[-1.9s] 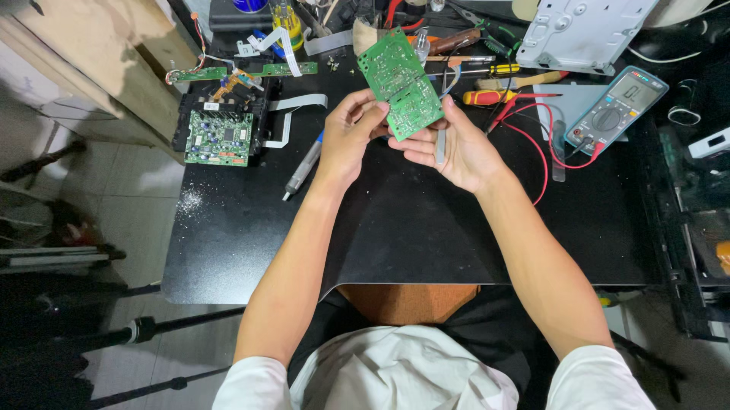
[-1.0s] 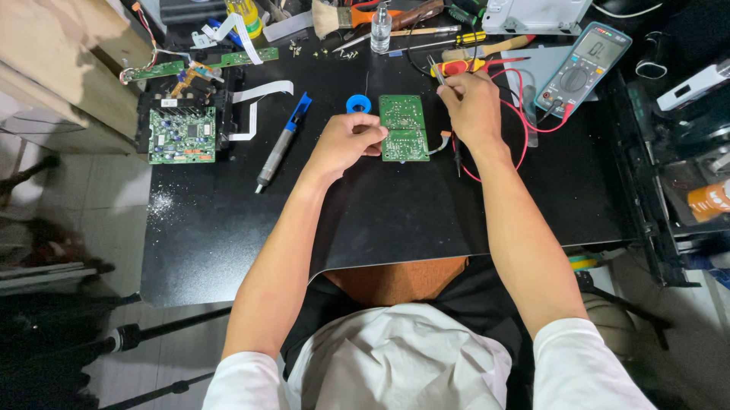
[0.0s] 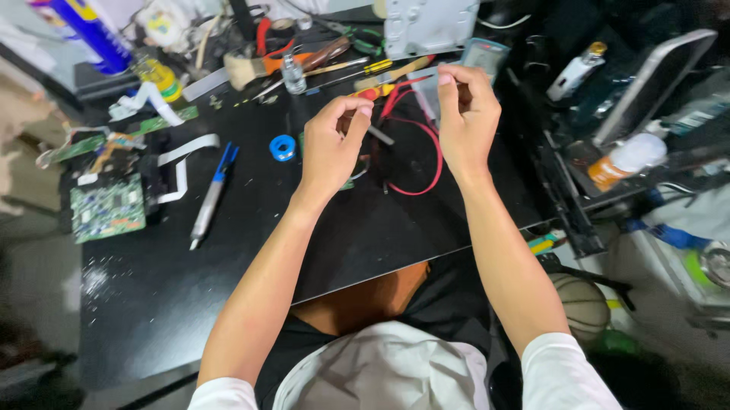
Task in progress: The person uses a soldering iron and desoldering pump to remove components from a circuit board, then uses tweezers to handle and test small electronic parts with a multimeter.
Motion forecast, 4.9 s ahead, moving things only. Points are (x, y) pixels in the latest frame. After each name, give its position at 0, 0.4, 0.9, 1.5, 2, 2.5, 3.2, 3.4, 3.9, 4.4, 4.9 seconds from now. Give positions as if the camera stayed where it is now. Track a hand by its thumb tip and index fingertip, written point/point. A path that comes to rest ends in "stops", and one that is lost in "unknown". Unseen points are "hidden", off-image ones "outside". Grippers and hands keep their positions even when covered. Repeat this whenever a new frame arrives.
blue-handled soldering iron: hidden hidden outside outside outside outside (380, 79) (360, 90) (353, 102) (353, 118) (352, 123)
blue spool of solder wire: (282, 148) (282, 148) (282, 148) (282, 148) (282, 148) (282, 148) (282, 134) (257, 146) (242, 162) (255, 172) (267, 175)
left hand: (367, 109)/(369, 104) (728, 80)/outside outside outside (716, 32)/(726, 20) (384, 32)/(392, 27) (287, 147)/(277, 125) (263, 152)/(252, 139) (242, 164)/(249, 151) (266, 168)/(270, 161) (277, 173)/(274, 160)
right hand: (445, 76)/(442, 72) outside outside outside outside (591, 0)/outside (398, 76)/(413, 61) (378, 83)/(390, 69) (370, 94)/(380, 79) (364, 105)/(372, 85) (361, 110)/(366, 89)

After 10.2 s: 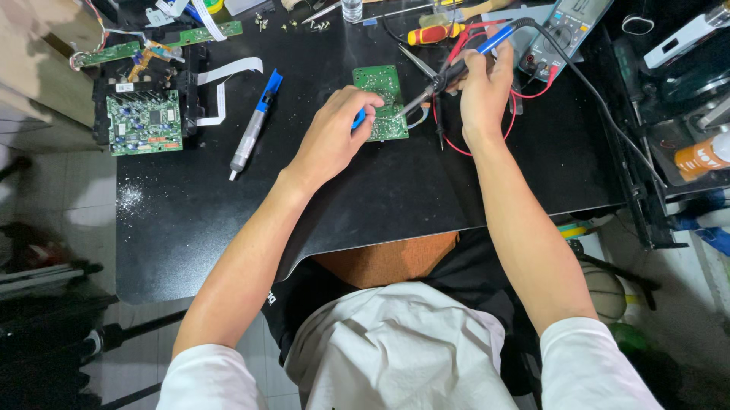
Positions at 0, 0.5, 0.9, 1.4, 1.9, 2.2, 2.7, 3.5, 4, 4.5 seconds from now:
blue-handled soldering iron: (456, 71) (455, 70) (456, 70) (455, 70) (460, 67) (458, 60) (461, 36) (454, 30) (455, 31) (451, 35)
blue spool of solder wire: (358, 118) (360, 119) (360, 119) (364, 120) (340, 110) (325, 110) (326, 116) (301, 120) stops
left hand: (373, 119)/(378, 104) (375, 120)/(378, 106) (375, 120)/(378, 107) (377, 122)/(380, 108) (358, 108)/(358, 94) (340, 107)/(338, 88) (332, 116)/(334, 96) (386, 146)/(356, 87) (379, 150)/(364, 87) (372, 147)/(361, 81)
right hand: (472, 54)/(487, 27) (470, 53)/(489, 23) (471, 53)/(491, 21) (471, 54)/(491, 23) (480, 51)/(500, 21) (482, 46)/(503, 20) (493, 36)/(481, 32) (481, 37)/(473, 21) (480, 37)/(471, 22) (482, 39)/(471, 32)

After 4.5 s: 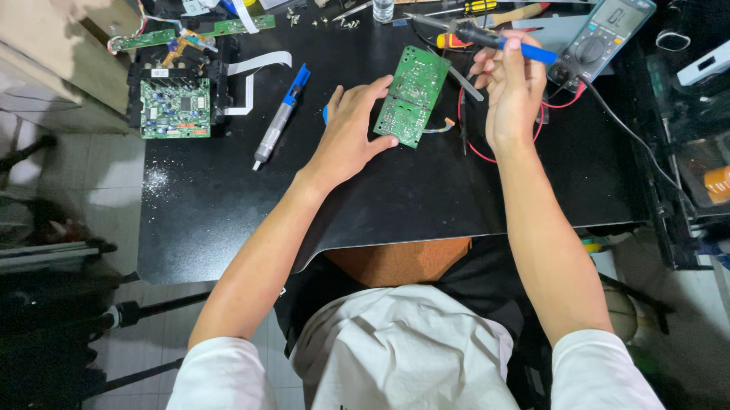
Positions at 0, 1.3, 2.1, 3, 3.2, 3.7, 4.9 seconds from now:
blue-handled soldering iron: (484, 38) (476, 78) (472, 81) (471, 82) (470, 83) stops
blue spool of solder wire: (326, 114) (334, 102) (360, 112) (364, 113) (363, 112) (344, 108) (355, 117)
left hand: (395, 146)/(390, 79) (347, 104)/(342, 96) (379, 112)/(371, 110) (383, 112)/(375, 111) (383, 110)/(376, 109) (365, 104)/(358, 103) (375, 117)/(367, 114)
right hand: (516, 44)/(505, 36) (499, 58)/(489, 67) (494, 63)/(487, 66) (493, 63)/(485, 67) (493, 63)/(485, 67) (495, 65)/(486, 66) (489, 64)/(480, 68)

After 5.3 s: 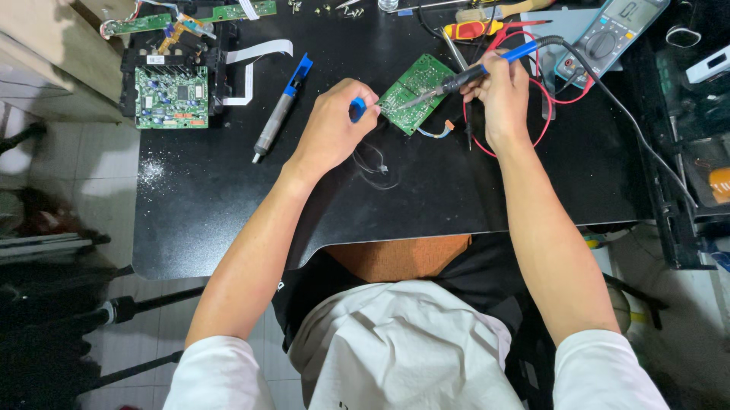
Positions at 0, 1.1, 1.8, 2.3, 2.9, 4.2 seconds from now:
blue spool of solder wire: (357, 108) (352, 104) (345, 103) (339, 101) (344, 112) (344, 112)
blue and silver desoldering pump: (282, 107) (282, 107) (282, 107) (282, 107) (276, 95) (341, 44)
left hand: (377, 109)/(370, 107) (373, 101)/(362, 102) (363, 100)/(354, 98) (356, 98)/(346, 90) (292, 80)/(287, 51) (338, 30)/(337, 16)
right hand: (492, 57)/(483, 60) (497, 55)/(486, 57) (493, 55)/(484, 57) (503, 47)/(492, 55) (503, 46)/(491, 57) (490, 58)/(482, 64)

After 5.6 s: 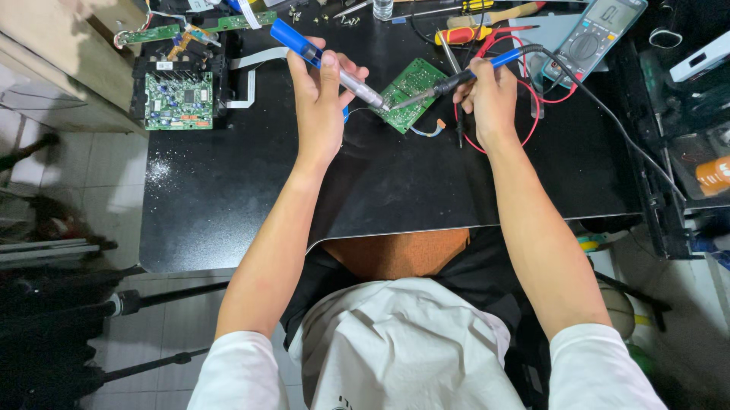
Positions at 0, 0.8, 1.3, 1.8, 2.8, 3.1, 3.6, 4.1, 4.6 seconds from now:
blue and silver desoldering pump: (330, 65) (331, 64) (330, 64) (338, 65) (253, 61) (242, 59) (239, 47) (309, 52) (324, 59)
left hand: (328, 55)/(323, 43) (331, 56)/(326, 41) (332, 56)/(326, 42) (348, 62)/(338, 48) (192, 46)/(257, 58) (229, 42)/(249, 53) (249, 42)/(247, 26) (309, 47)/(310, 30) (323, 53)/(325, 41)
right hand: (478, 63)/(469, 70) (476, 61)/(466, 68) (474, 61)/(467, 68) (473, 61)/(467, 70) (495, 55)/(485, 67) (492, 56)/(484, 66) (489, 59)/(482, 64) (484, 64)/(474, 71) (480, 63)/(471, 72)

